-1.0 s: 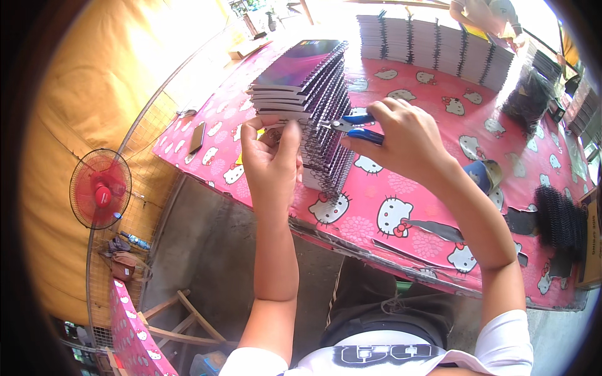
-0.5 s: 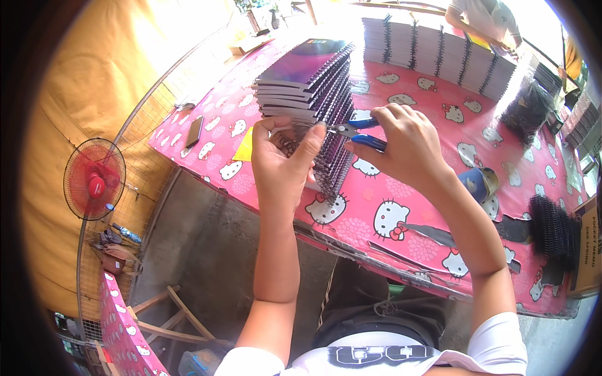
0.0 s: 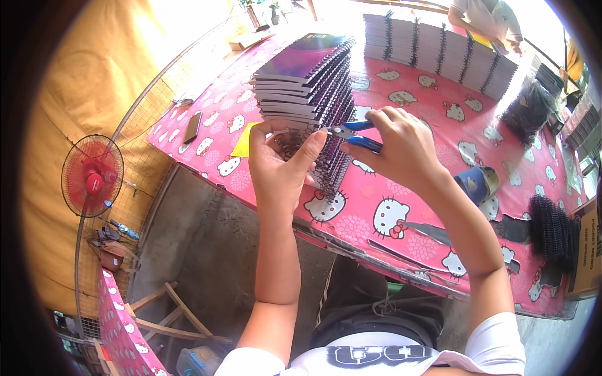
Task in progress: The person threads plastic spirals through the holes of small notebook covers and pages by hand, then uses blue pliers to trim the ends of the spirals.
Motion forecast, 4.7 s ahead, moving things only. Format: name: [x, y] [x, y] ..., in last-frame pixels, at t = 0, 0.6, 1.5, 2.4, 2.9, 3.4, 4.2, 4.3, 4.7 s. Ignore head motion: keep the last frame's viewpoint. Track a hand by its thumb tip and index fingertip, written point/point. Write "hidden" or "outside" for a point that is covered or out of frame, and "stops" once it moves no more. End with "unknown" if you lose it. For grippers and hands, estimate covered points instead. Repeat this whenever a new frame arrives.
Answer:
blue-handled pliers: [354, 133] [354, 146] [355, 141] [351, 150] [355, 161] [367, 165] [362, 175] [367, 176] [367, 179]
bunch of black spiral offcuts: [290, 144] [289, 151] [295, 150] [295, 156] [295, 164] [298, 169] [294, 179] [297, 179] [299, 181]
left hand: [317, 130]/[289, 122] [314, 139]/[288, 131] [318, 144]/[302, 134] [321, 151]/[299, 143] [315, 157]/[297, 150] [321, 164]/[303, 156] [313, 167]/[300, 164] [314, 168]/[301, 166] [321, 174]/[303, 169]
right hand: [347, 148]/[376, 131] [351, 157]/[376, 151] [346, 154]/[377, 143] [347, 162]/[372, 153] [351, 171]/[375, 164] [360, 171]/[382, 160] [356, 183]/[380, 177] [354, 179]/[380, 170] [358, 190]/[381, 177]

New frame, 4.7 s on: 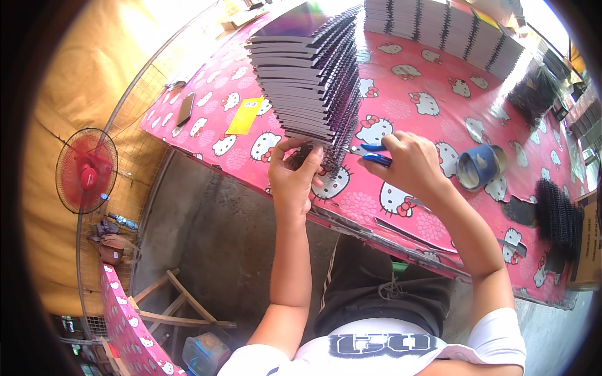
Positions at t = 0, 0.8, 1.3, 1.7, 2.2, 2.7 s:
blue-handled pliers: [373, 153] [368, 162] [370, 157] [370, 160] [366, 159] [360, 163]
bunch of black spiral offcuts: [299, 157] [302, 165] [306, 168] [307, 169] [314, 170] [315, 171]
left hand: [323, 149]/[303, 143] [324, 155]/[305, 151] [326, 159]/[308, 156] [327, 162]/[310, 158] [333, 165]/[316, 159] [335, 170]/[317, 161]

